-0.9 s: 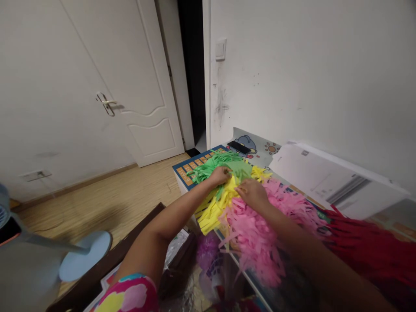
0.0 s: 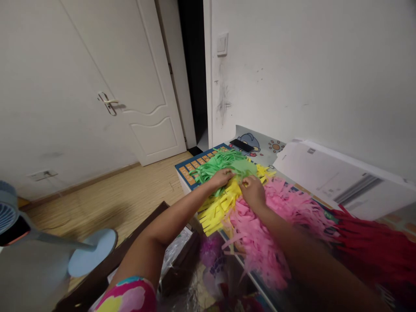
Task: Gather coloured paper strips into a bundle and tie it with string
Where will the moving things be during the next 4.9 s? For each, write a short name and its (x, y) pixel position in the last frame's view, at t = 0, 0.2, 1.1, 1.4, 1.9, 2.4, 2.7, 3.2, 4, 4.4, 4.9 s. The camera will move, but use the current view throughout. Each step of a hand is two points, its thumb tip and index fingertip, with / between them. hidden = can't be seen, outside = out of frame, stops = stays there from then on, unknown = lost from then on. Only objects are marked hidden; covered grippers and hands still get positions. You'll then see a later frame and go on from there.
yellow fringed paper sheet: (234, 185) (240, 184) (382, 242) outside outside outside outside outside outside outside outside
left hand: (236, 175)/(236, 176) (231, 181)/(232, 174) (373, 219)/(359, 200) outside unknown
right hand: (241, 182)/(241, 186) (248, 178)/(249, 181) outside unknown

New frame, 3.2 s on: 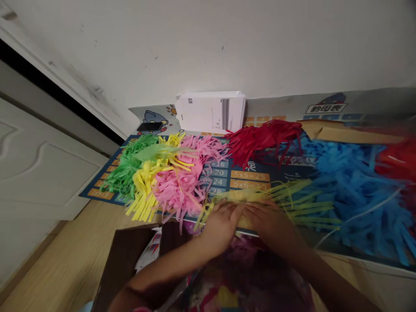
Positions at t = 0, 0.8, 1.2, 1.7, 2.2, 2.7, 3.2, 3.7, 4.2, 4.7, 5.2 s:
yellow fringed paper sheet: (246, 217) (241, 199) (240, 199) (243, 199) (240, 195) (238, 193) (238, 193) (237, 192) (244, 196) stops
left hand: (237, 222)/(247, 208) (227, 196)/(226, 200) (227, 195)/(225, 199) (234, 206)/(231, 207) (227, 200)/(228, 202) (224, 193)/(221, 200) (225, 192)/(222, 194) (234, 195)/(229, 196) (230, 199)/(230, 200) (229, 196)/(227, 200) (229, 195)/(226, 197)
right hand: (251, 216)/(241, 211) (247, 191)/(257, 199) (246, 191)/(256, 199) (256, 206)/(251, 206) (251, 200)/(248, 198) (248, 188)/(255, 194) (249, 186)/(254, 188) (240, 191)/(243, 193) (260, 196)/(260, 199) (257, 194)/(263, 199) (259, 196)/(263, 197)

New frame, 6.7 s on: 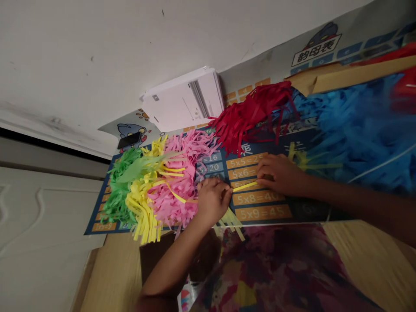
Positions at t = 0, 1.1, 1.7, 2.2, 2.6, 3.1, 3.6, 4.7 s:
yellow fringed paper sheet: (244, 186) (277, 237) (255, 221) (242, 223) (253, 222) (255, 220) (258, 231) (264, 205)
left hand: (230, 188)/(228, 191) (260, 215)/(265, 218) (247, 193)/(250, 197) (236, 185)/(237, 191) (249, 184)/(248, 187) (262, 190)/(257, 196) (265, 200)/(269, 203) (269, 203)/(269, 197)
right hand: (257, 179)/(260, 180) (264, 219)/(269, 215) (266, 157)/(263, 154) (263, 129)/(266, 131) (260, 135)/(263, 132) (263, 183)/(257, 184) (269, 192)/(266, 189) (276, 195)/(276, 195)

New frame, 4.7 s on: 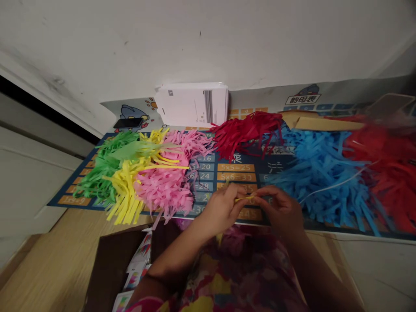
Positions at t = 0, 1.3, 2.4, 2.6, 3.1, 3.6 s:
yellow fringed paper sheet: (243, 201) (238, 204) (237, 220) (239, 216) (239, 206) (242, 216)
left hand: (247, 199)/(248, 195) (250, 199)/(250, 200) (252, 199)/(259, 200) (252, 196)/(257, 197) (248, 191)/(251, 192) (255, 194)/(249, 198)
right hand: (254, 196)/(254, 195) (254, 198)/(253, 196) (259, 198)/(254, 195) (260, 195)/(253, 193) (270, 188)/(264, 184) (368, 117)/(368, 123)

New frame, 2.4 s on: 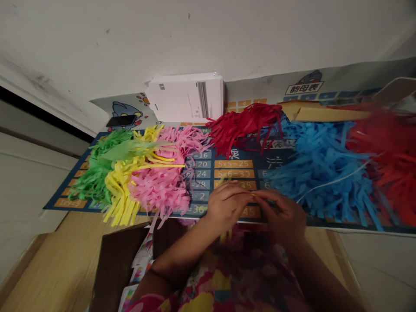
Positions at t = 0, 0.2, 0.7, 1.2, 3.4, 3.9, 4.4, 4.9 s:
yellow fringed paper sheet: (234, 221) (237, 215) (238, 204) (242, 216) hidden hidden (236, 235) (236, 235)
light green fringed paper sheet: (127, 151) (127, 151) (127, 151) (127, 151) (127, 151) (129, 154) (118, 136) (147, 142)
left hand: (249, 199)/(256, 200) (249, 196)/(255, 196) (246, 190)/(248, 191) (252, 194)/(246, 197) (235, 246)/(235, 251) (101, 165)/(110, 152) (79, 115)/(94, 102) (84, 131)/(102, 126)
right hand: (257, 197)/(251, 194) (258, 195)/(250, 192) (268, 186)/(262, 182) (374, 106)/(374, 113) unknown

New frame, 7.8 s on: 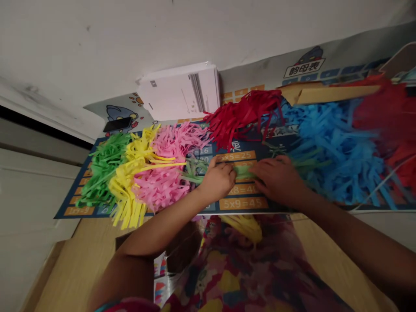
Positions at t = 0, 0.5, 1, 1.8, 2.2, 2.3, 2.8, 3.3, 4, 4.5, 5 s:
light green fringed paper sheet: (243, 172) (243, 169) (243, 170) (239, 165) (241, 171) (241, 169) (241, 171) (241, 170) (238, 170) (239, 169) (238, 161)
left hand: (235, 177)/(232, 177) (229, 168)/(227, 172) (229, 168)/(224, 174) (235, 169)/(232, 170) (225, 175)/(228, 176) (224, 175)/(226, 175) (224, 171)/(223, 174) (233, 175)/(234, 175) (229, 172)/(229, 172) (224, 170)/(224, 171) (236, 170)/(235, 170)
right hand: (257, 177)/(252, 175) (256, 165)/(259, 169) (256, 164)/(260, 170) (246, 168)/(247, 168) (258, 168)/(258, 171) (257, 168)/(257, 170) (257, 167)/(259, 170) (250, 170)/(251, 174) (250, 166)/(250, 169) (255, 165)/(255, 167) (241, 166)/(244, 172)

